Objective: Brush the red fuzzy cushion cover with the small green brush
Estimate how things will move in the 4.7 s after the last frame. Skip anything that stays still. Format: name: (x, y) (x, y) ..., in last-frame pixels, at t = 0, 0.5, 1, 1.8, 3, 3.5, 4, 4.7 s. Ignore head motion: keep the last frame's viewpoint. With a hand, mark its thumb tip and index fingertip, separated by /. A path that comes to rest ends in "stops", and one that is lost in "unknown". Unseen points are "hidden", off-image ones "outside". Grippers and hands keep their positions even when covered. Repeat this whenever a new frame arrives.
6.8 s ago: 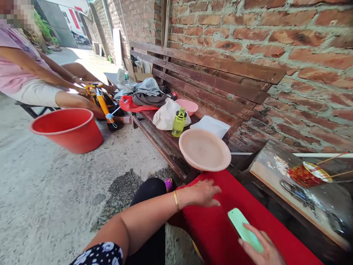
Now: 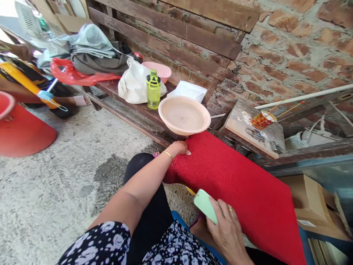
small green brush: (207, 207) (235, 231) (227, 202) (282, 240) hidden (243, 200) (229, 169) (217, 140)
right hand: (213, 214)/(209, 198) (249, 241)/(233, 223) (231, 212)/(228, 198) (286, 249)/(280, 236) unknown

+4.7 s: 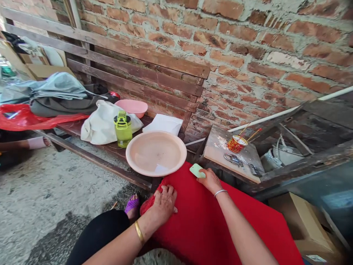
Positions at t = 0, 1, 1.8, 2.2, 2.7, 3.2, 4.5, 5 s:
small green brush: (198, 172) (202, 181) (209, 187) (213, 191) (209, 191) (319, 263) hidden (192, 190)
right hand: (198, 179)/(199, 172) (202, 189)/(202, 181) unknown

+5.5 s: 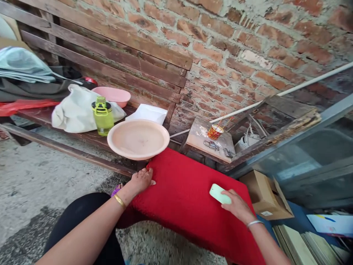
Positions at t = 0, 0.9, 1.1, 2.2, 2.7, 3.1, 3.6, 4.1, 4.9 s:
small green brush: (221, 195) (167, 177) (175, 183) (225, 222) (222, 227) (260, 250) (253, 253) (239, 245) hidden
left hand: (153, 182)/(151, 171) (147, 174)/(150, 170) (145, 174)/(149, 171) (143, 177)/(138, 170) (145, 176)/(138, 171) stops
right hand: (224, 205)/(220, 194) (172, 188)/(168, 176) (180, 194)/(177, 182) (224, 229)/(225, 220) (221, 236)/(222, 225) (258, 253)/(258, 248) outside/(251, 254) (243, 260)/(239, 246) unknown

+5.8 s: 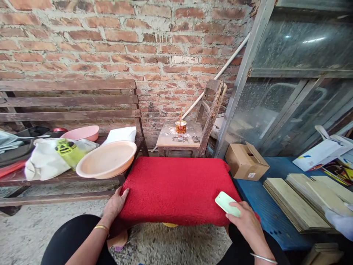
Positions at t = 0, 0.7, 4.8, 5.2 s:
small green brush: (228, 205) (247, 211) (217, 201) (170, 202)
right hand: (233, 213)/(232, 206) (246, 215)/(249, 212) (216, 205)/(220, 196) (172, 210)/(173, 199)

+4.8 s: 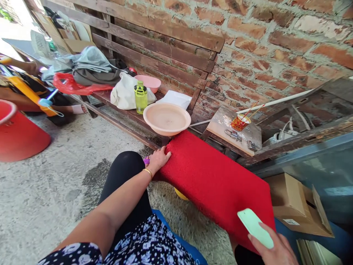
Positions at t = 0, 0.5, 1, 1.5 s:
small green brush: (255, 227) (204, 191) (194, 181) (240, 207)
right hand: (254, 232)/(258, 224) (205, 200)/(206, 190) (195, 189)/(197, 180) (235, 206)/(240, 201)

